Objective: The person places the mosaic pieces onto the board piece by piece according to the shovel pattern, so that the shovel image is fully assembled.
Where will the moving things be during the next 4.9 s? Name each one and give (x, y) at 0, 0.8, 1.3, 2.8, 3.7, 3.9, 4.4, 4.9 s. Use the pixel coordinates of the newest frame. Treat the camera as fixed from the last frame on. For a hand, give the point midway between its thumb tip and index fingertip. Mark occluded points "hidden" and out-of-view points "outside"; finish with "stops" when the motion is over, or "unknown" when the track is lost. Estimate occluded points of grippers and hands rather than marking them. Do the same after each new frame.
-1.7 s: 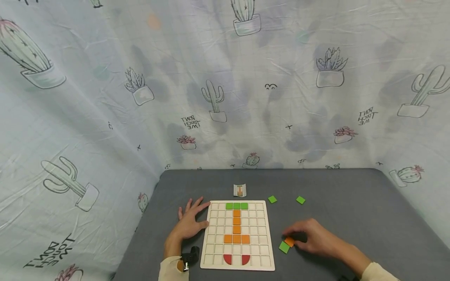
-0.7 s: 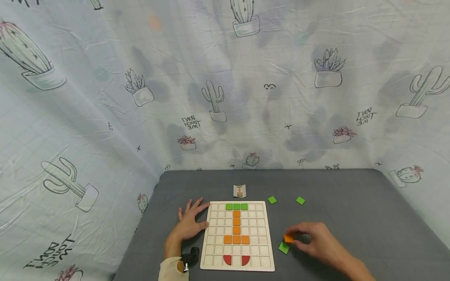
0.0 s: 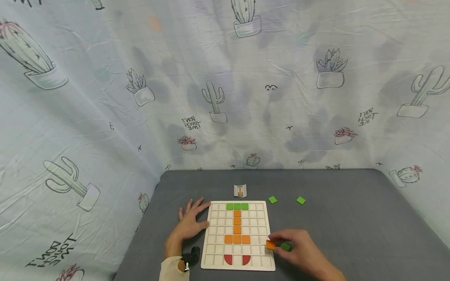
orange square tile: (271, 244) (246, 248) (239, 248) stops
right hand: (268, 247) (243, 250) (236, 250) (240, 248) (283, 235) (294, 226) (302, 207) (303, 199)

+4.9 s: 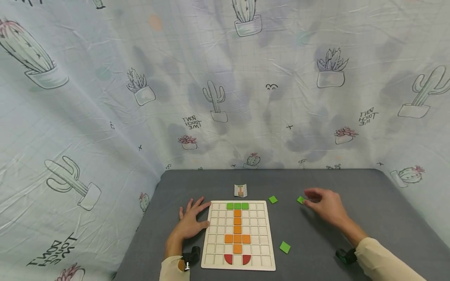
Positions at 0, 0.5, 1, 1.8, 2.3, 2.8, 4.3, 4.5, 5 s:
green square tile: (301, 200) (301, 200) (301, 200) (300, 201) (293, 214) (287, 224) (241, 257) (240, 258) (238, 259)
right hand: (303, 199) (302, 201) (302, 202) (301, 202) (293, 214) (288, 227) (239, 261) (237, 262) (236, 263)

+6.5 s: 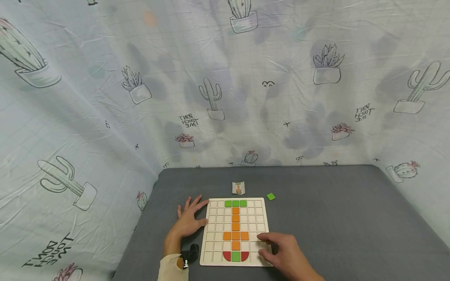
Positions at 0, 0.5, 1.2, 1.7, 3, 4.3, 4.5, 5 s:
green square tile: (282, 243) (282, 243) (283, 243) (282, 244) (254, 240) (245, 245) stops
right hand: (255, 249) (277, 243) (283, 245) (282, 248) (252, 242) (241, 247) stops

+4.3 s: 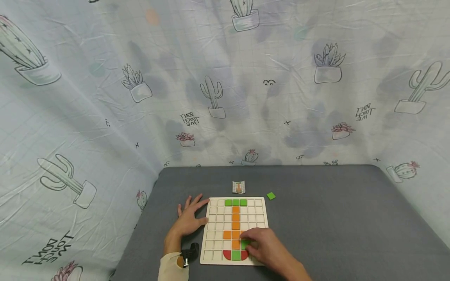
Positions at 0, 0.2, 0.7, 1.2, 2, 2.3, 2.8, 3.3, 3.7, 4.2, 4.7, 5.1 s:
green square tile: (271, 195) (271, 195) (271, 195) (271, 195) (271, 195) (271, 195) (271, 195) (271, 196) (270, 196) (269, 193) (258, 207) (246, 222)
right hand: (241, 246) (240, 246) (241, 247) (242, 244) (263, 212) (268, 203) (269, 198) (268, 196) (268, 196) (269, 194) (258, 208) (244, 224)

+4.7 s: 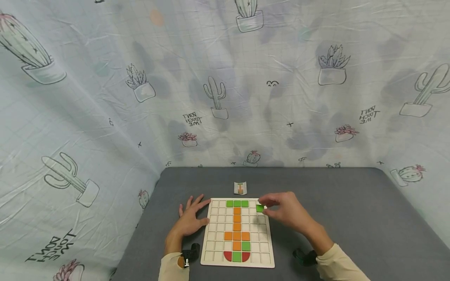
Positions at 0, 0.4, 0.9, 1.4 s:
green square tile: (260, 208) (247, 223) (234, 238) (229, 245)
right hand: (260, 209) (246, 226) (231, 240) (226, 247)

